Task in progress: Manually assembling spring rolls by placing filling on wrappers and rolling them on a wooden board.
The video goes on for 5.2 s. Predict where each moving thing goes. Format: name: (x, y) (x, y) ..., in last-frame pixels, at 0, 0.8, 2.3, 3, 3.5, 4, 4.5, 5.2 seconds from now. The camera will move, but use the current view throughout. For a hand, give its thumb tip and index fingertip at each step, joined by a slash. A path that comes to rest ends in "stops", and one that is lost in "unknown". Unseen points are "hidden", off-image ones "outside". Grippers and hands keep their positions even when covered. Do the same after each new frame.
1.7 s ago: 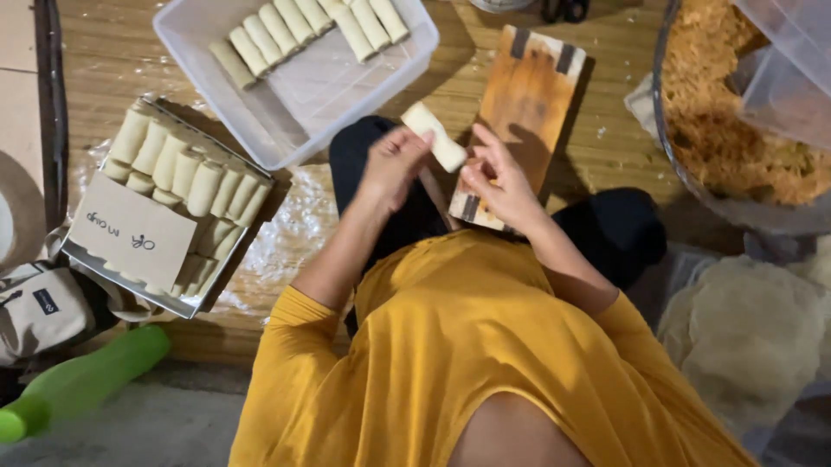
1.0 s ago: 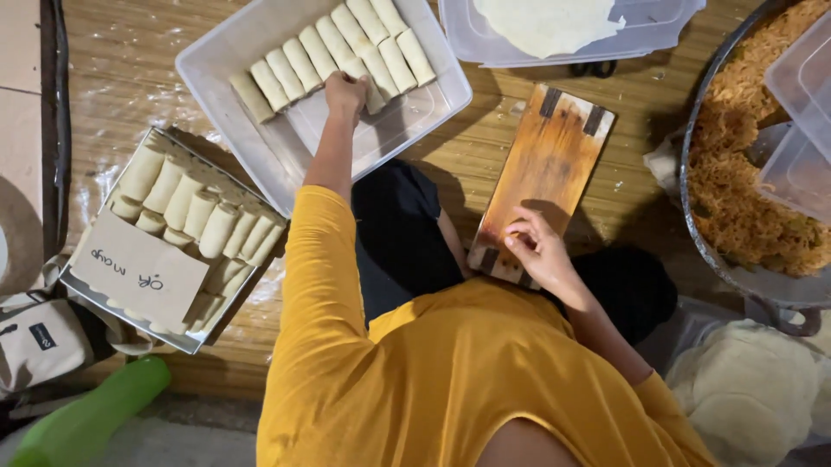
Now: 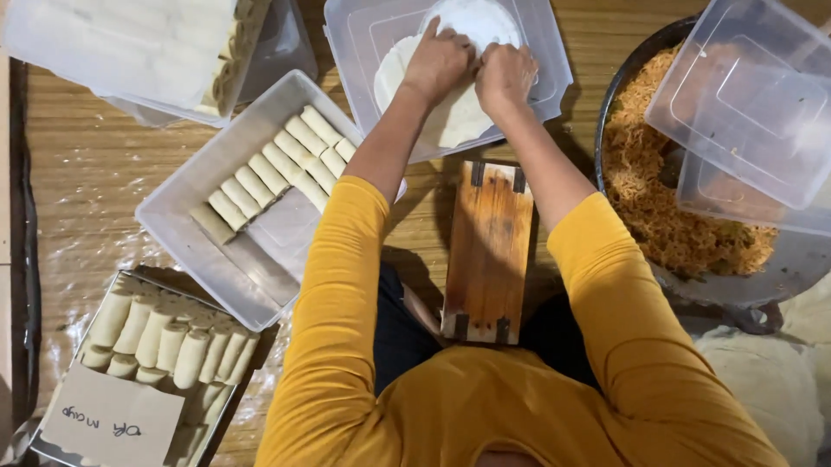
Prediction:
spring roll wrapper: (439, 97) (447, 92) (509, 301) (524, 299) (505, 257) (482, 243) (483, 262) (478, 260)
left hand: (472, 62)/(462, 56) (462, 48)/(467, 42) (485, 326)/(486, 309) (500, 297)/(509, 287) (474, 247)/(478, 237) (444, 272)/(467, 252) (470, 323)/(467, 276) (476, 312)/(463, 271)
right hand: (492, 68)/(486, 75) (497, 64)/(487, 68) (535, 313)/(531, 304) (573, 304)/(571, 299) (557, 267)/(545, 259) (525, 292)/(518, 277) (510, 329)/(514, 296) (624, 210)/(638, 197)

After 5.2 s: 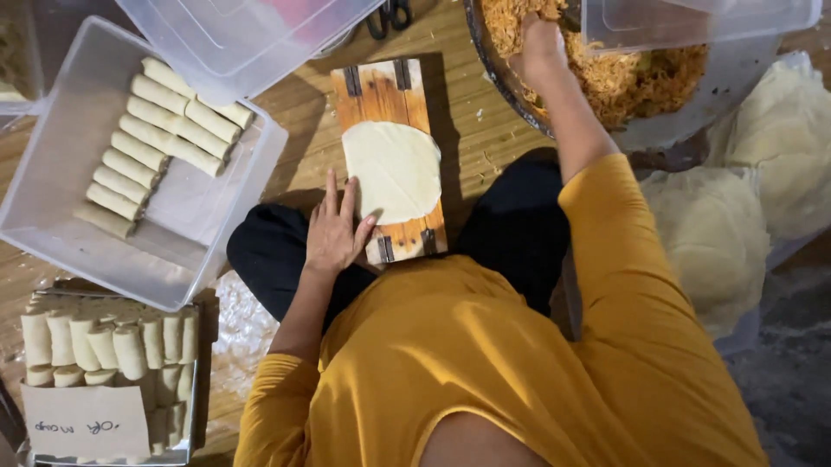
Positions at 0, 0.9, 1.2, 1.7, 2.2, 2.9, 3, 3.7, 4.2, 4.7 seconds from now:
pinch of orange shredded filling: hidden (556, 55) (401, 170) (374, 189) (379, 186) (379, 186) (379, 186) (375, 182) (383, 184) (387, 192)
left hand: (374, 216)/(349, 179) (373, 217)/(351, 182) (368, 211)/(347, 180) (356, 202)/(353, 197) (366, 199)/(360, 183) (364, 195)/(361, 189) (364, 196)/(361, 190) (369, 191)/(365, 189) (367, 192)/(357, 194) (375, 205)/(372, 183)
right hand: (511, 59)/(523, 39) (552, 39)/(560, 31) (408, 164)/(405, 158) (391, 179)/(389, 186) (395, 188)/(389, 185) (408, 195)/(410, 193) (395, 206)/(397, 200) (385, 195)/(384, 192) (397, 187)/(400, 191) (390, 200)/(378, 184)

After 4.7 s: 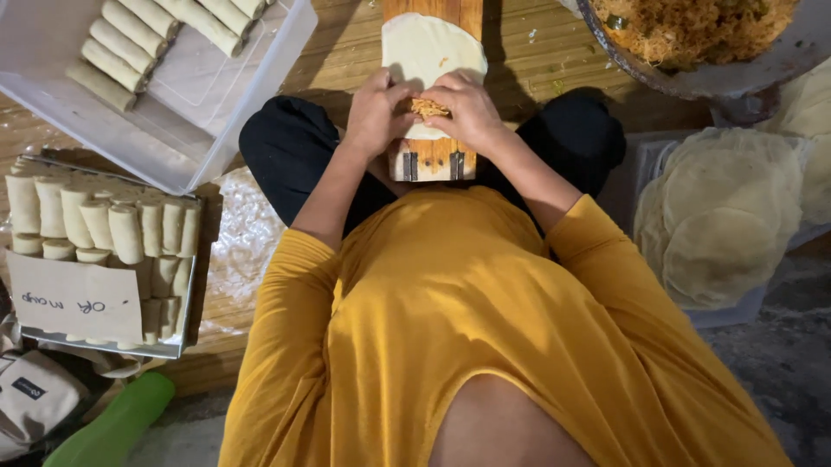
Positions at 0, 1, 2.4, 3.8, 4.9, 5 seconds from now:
spring roll wrapper: (432, 73) (432, 73) (432, 73) (437, 61) (431, 58) (430, 56)
pinch of orange shredded filling: (428, 108) (443, 98) (436, 97) (439, 105) hidden hidden
left hand: (412, 121)/(414, 93) (435, 113)/(417, 84) (426, 113)/(424, 81) (441, 127)/(431, 98) (454, 133)/(448, 84) (455, 136)/(448, 87)
right hand: (430, 119)/(420, 96) outside (442, 111)/(440, 89) (448, 115)/(451, 114) (455, 82)/(457, 79) (452, 84)/(456, 86)

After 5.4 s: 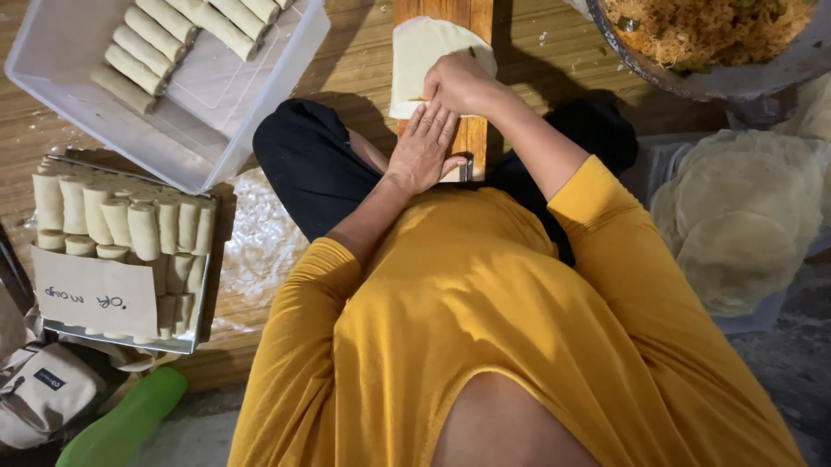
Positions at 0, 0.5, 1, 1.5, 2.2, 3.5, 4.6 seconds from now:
spring roll wrapper: (428, 64) (440, 67) (429, 69) (429, 67) (416, 69) (423, 63) (452, 86)
left hand: (467, 158)/(452, 108) (467, 143)/(467, 102) (454, 140)/(451, 93) (442, 133)/(444, 94) (386, 118)/(389, 123) (426, 124)/(426, 107) (454, 55)/(448, 55)
right hand: (442, 93)/(429, 97) (488, 148)/(493, 133) (460, 164)/(482, 132) (468, 163)/(483, 131) (409, 111)/(410, 113) (431, 78)/(431, 49) (457, 127)/(455, 120)

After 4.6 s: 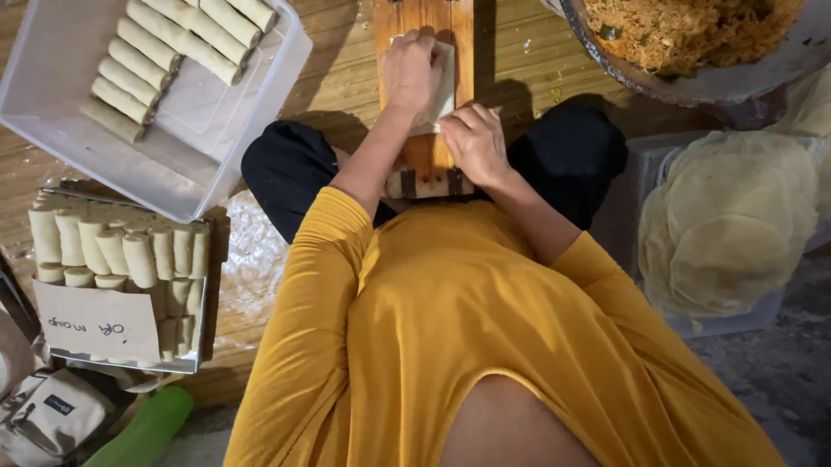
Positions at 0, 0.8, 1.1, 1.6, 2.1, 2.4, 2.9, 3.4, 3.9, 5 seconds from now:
spring roll wrapper: (436, 88) (424, 75) (424, 79) (427, 74) (424, 66) (430, 64) (429, 46) (427, 26) (426, 92) (393, 103)
left hand: (437, 58)/(432, 58) (412, 138)/(415, 112) (412, 133)/(416, 113) (409, 82)/(413, 78) (410, 78)/(401, 78) (403, 48)/(413, 44) (411, 42)/(400, 36) (407, 47)/(410, 11) (409, 83)/(392, 72) (378, 88)/(377, 102)
right hand: (443, 129)/(440, 122) (445, 130)/(439, 111) (446, 128)/(440, 113) (453, 87)/(440, 75) (452, 83)/(446, 77) (445, 52)/(445, 56) (451, 43)/(443, 37) (440, 47)/(442, 15) (443, 97)/(461, 87) (405, 106)/(395, 90)

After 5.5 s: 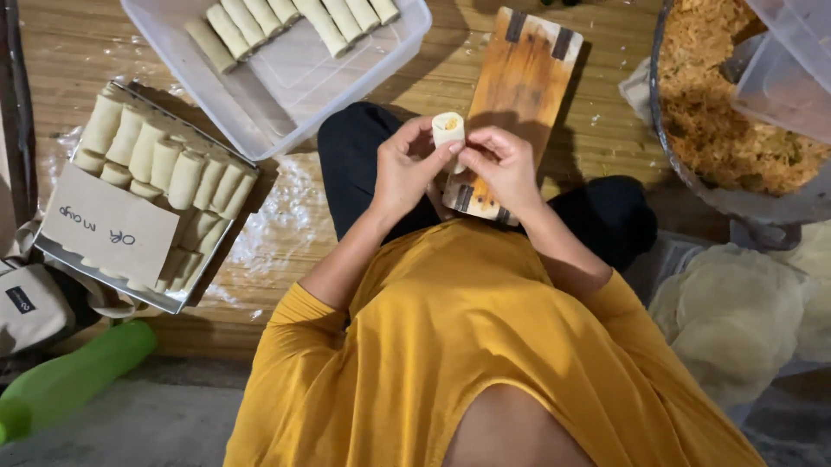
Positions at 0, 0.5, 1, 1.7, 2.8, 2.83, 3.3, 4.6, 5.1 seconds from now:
spring roll wrapper: (449, 137) (445, 153) (447, 166) (293, 46) hidden hidden (312, 34) stops
left hand: (466, 149)/(451, 123) (452, 158)/(441, 137) (459, 175)/(445, 150) (278, 30)/(279, 32) (298, 42)/(276, 10) (327, 21)/outside outside outside outside
right hand: (452, 158)/(463, 137) (445, 166)/(450, 154) (446, 170)/(463, 113) (467, 159)/(461, 145) (549, 203)/(549, 200) (553, 207)/(553, 203) (532, 226)/(533, 220) (545, 232)/(542, 227) (553, 229)/(552, 223)

